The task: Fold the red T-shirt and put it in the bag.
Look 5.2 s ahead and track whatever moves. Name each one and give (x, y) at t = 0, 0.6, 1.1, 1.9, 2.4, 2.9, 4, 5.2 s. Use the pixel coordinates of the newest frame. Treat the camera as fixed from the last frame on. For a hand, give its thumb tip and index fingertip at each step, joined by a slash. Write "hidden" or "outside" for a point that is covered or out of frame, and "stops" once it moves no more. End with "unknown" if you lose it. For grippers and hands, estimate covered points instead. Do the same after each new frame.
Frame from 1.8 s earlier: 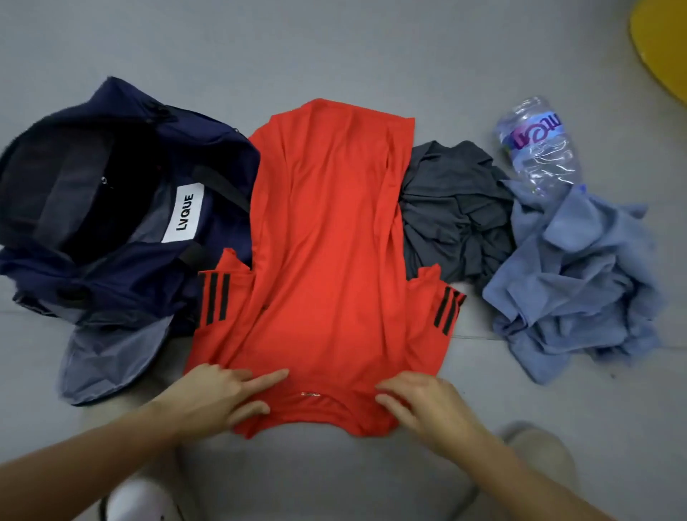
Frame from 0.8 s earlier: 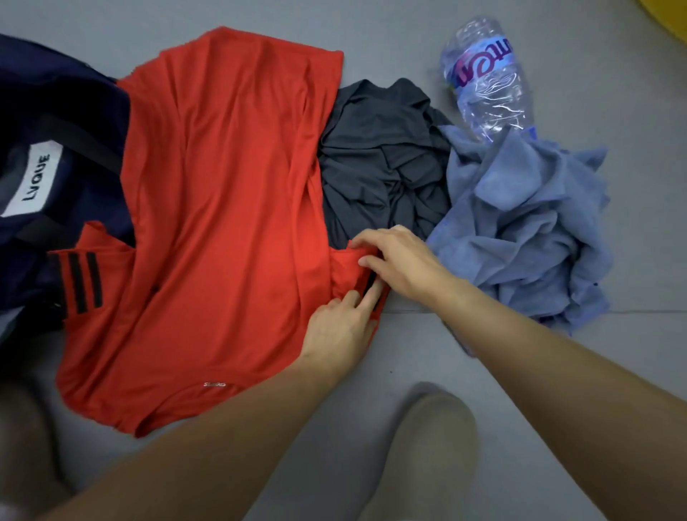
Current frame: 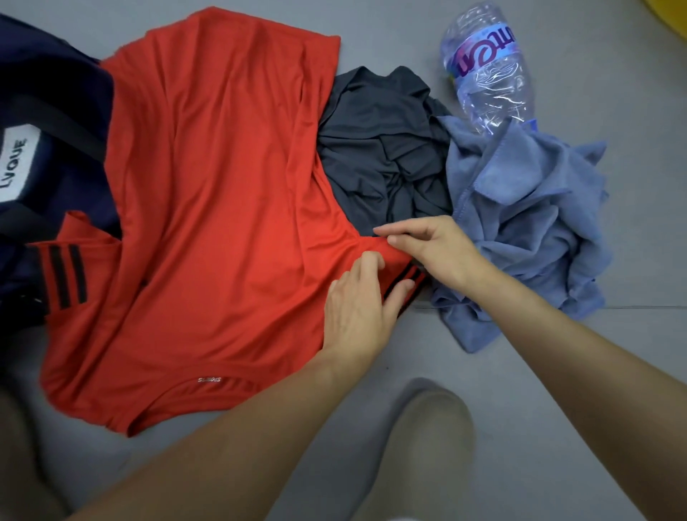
red T-shirt: (220, 220) (203, 224) (195, 217) (172, 191) (164, 251) (220, 211) (201, 216) (217, 211)
left hand: (407, 280)/(382, 268) (309, 273)/(304, 252) (237, 316)/(230, 301) (45, 259)/(38, 241) (30, 301)/(39, 290) (187, 356)/(197, 347) (86, 398)/(73, 338) (154, 364)/(148, 281)
right hand: (392, 239)/(377, 231) (345, 246)/(309, 233) (269, 266)/(232, 211) (68, 220)/(40, 191) (93, 229)/(66, 221) (231, 280)/(200, 261) (113, 248)/(125, 249) (196, 266)/(195, 258)

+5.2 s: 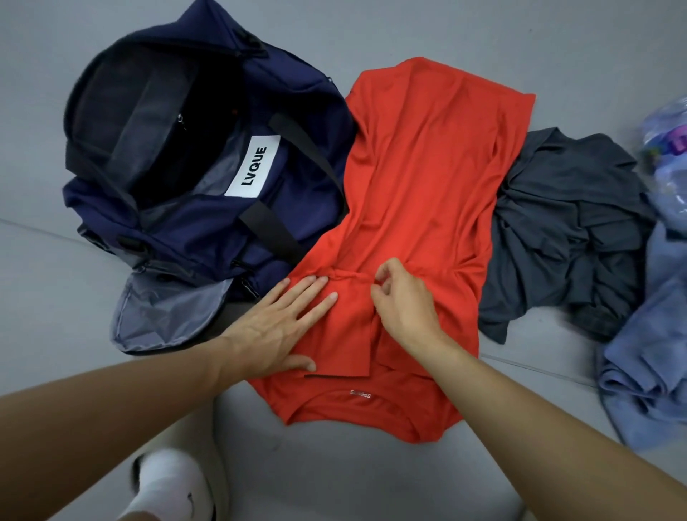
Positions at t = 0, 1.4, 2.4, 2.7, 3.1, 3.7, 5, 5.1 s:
red T-shirt: (408, 242) (409, 237) (427, 236) (429, 190) (430, 177) (362, 264) (374, 260) (375, 257)
left hand: (318, 365)/(332, 289) (297, 387)/(325, 360) (362, 266)/(381, 248) (413, 87)/(411, 83) (403, 197)/(420, 174) (325, 314)/(319, 272) (276, 331)/(291, 312) (277, 319)/(288, 309)
right hand: (374, 286)/(376, 279) (435, 420)/(419, 364) (491, 309)/(461, 292) (526, 121)/(507, 114) (433, 214)/(438, 186) (386, 348)/(385, 298) (429, 350)/(411, 328) (436, 348)/(421, 327)

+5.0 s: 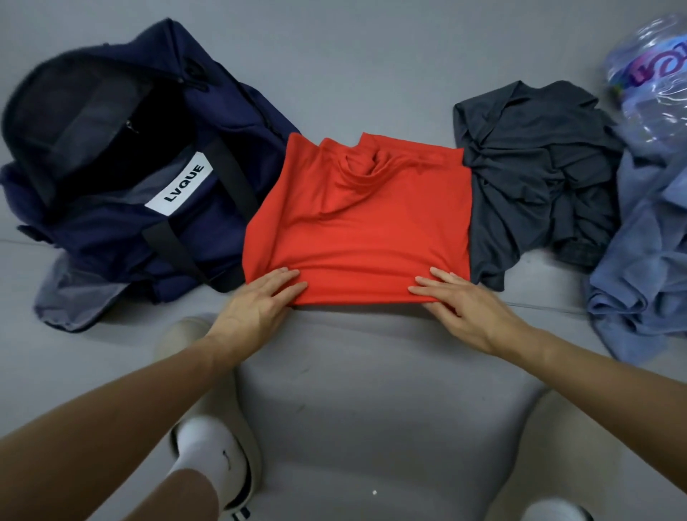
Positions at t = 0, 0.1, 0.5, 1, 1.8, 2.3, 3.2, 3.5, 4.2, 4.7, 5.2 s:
red T-shirt: (365, 228) (365, 224) (370, 297) (364, 265) (385, 288) (379, 238) (377, 220) (374, 229) (357, 238) (358, 240) (356, 263)
left hand: (286, 305)/(297, 287) (285, 293)/(294, 284) (296, 328)/(300, 331) (322, 262)/(336, 244) (359, 252)/(387, 240) (343, 264)/(363, 236) (340, 326)/(351, 287) (347, 294)/(346, 275) (342, 292)/(351, 272) (332, 312)/(352, 266) (348, 287)/(335, 264)
right hand: (426, 300)/(408, 285) (432, 297)/(417, 282) (449, 338)/(460, 350) (415, 245)/(407, 225) (382, 398)/(368, 356) (381, 332)/(361, 288) (399, 293)/(384, 285) (381, 299)/(385, 284) (377, 334)/(362, 282) (383, 301)/(357, 268) (383, 299)/(372, 268)

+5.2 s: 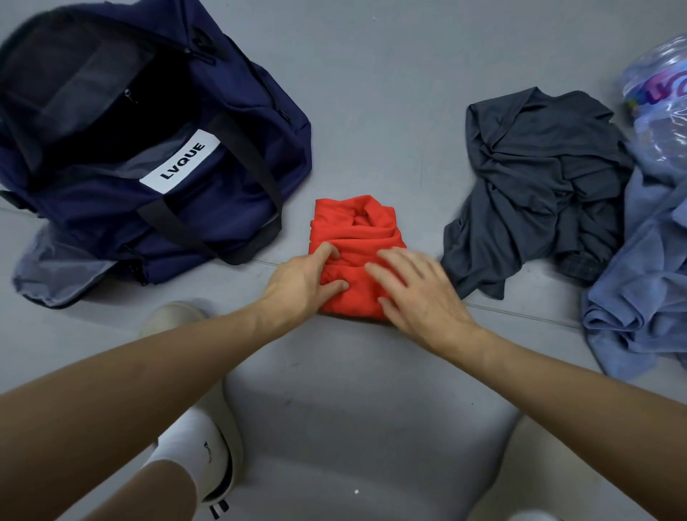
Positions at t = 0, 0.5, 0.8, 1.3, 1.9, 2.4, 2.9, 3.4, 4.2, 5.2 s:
red T-shirt: (357, 258) (357, 255) (357, 258) (350, 273) (342, 266) (335, 271) (327, 274) (295, 219) (173, 181) (262, 123)
navy duffel bag: (150, 145) (150, 145) (150, 145) (150, 145) (150, 145) (150, 145) (150, 145) (150, 145) (153, 147) (224, 177)
left hand: (347, 281)/(335, 257) (327, 318)/(342, 265) (330, 291)/(344, 255) (330, 250)/(314, 229) (324, 285)/(331, 243) (299, 251)/(287, 211) (317, 258)/(316, 216) (287, 190)/(268, 139) (146, 225)/(141, 174) (150, 131)/(158, 108)
right hand: (382, 297)/(374, 264) (378, 308)/(361, 265) (372, 313)/(356, 258) (377, 266)/(381, 241) (348, 301)/(339, 254) (337, 261)/(325, 215) (331, 262)/(318, 221) (300, 206)/(301, 154) (177, 179)/(167, 118) (265, 111)/(271, 61)

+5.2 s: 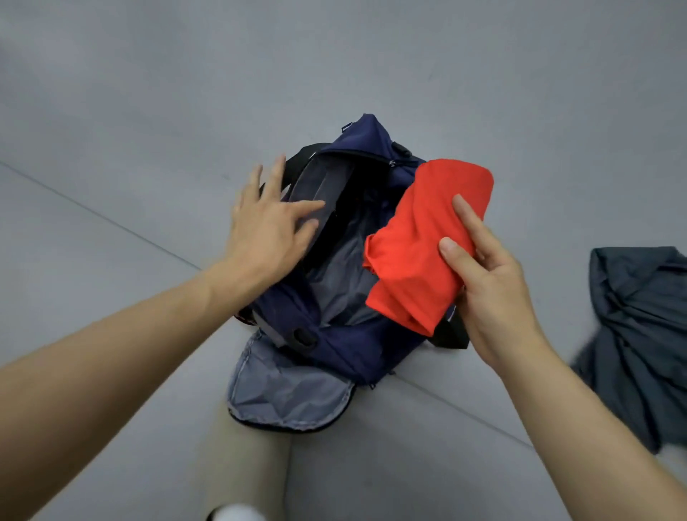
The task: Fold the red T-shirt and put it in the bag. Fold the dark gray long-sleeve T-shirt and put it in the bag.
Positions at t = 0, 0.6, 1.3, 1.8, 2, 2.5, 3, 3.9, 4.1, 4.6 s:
red T-shirt: (425, 245) (337, 220) (351, 215) (354, 208) (358, 211) (368, 233) stops
dark gray long-sleeve T-shirt: (639, 328) (639, 328) (639, 328) (639, 328) (639, 328) (639, 328) outside hidden hidden hidden
navy duffel bag: (343, 263) (314, 249) (275, 234) (265, 218) (302, 228) outside stops
left hand: (311, 221)/(321, 203) (271, 209)/(311, 166) (277, 203)/(296, 154) (294, 224)/(310, 173) (311, 243)/(322, 191) (464, 323)/(482, 277) (418, 363)/(449, 333) unknown
right hand: (438, 240)/(452, 198) (345, 214)/(351, 182) (356, 213)/(367, 184) (341, 234)/(362, 193) (341, 233)/(363, 197) (683, 415)/(660, 363) (656, 376)/(672, 339) unknown

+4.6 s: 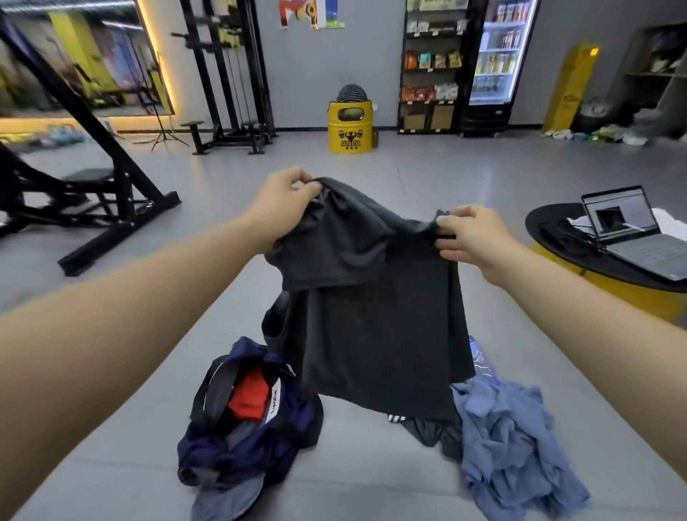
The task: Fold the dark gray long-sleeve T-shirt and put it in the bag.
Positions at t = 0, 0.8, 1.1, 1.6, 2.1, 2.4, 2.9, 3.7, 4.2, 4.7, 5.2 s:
dark gray long-sleeve T-shirt: (370, 301) (350, 388) (352, 374) (338, 393) (366, 398) (370, 385) (351, 325) (342, 341) (349, 254) (354, 362) (359, 415)
left hand: (320, 180)/(320, 191) (346, 261)/(329, 220) (309, 294)/(315, 291) (338, 276)/(339, 221) (317, 366)/(323, 362) (294, 301)/(299, 305) (285, 200)/(293, 203) (304, 263)/(306, 270) (296, 181)/(300, 176) (328, 382)/(333, 375) (321, 500)/(329, 494)
right hand: (435, 217)/(444, 216) (352, 265)/(334, 250) (371, 264)/(369, 256) (356, 279)/(335, 258) (408, 272)/(397, 273) (446, 270)/(439, 274) (442, 204)/(437, 211) (413, 278)/(412, 280) (425, 200)/(430, 215) (418, 394)/(417, 393) (410, 510)/(409, 515)

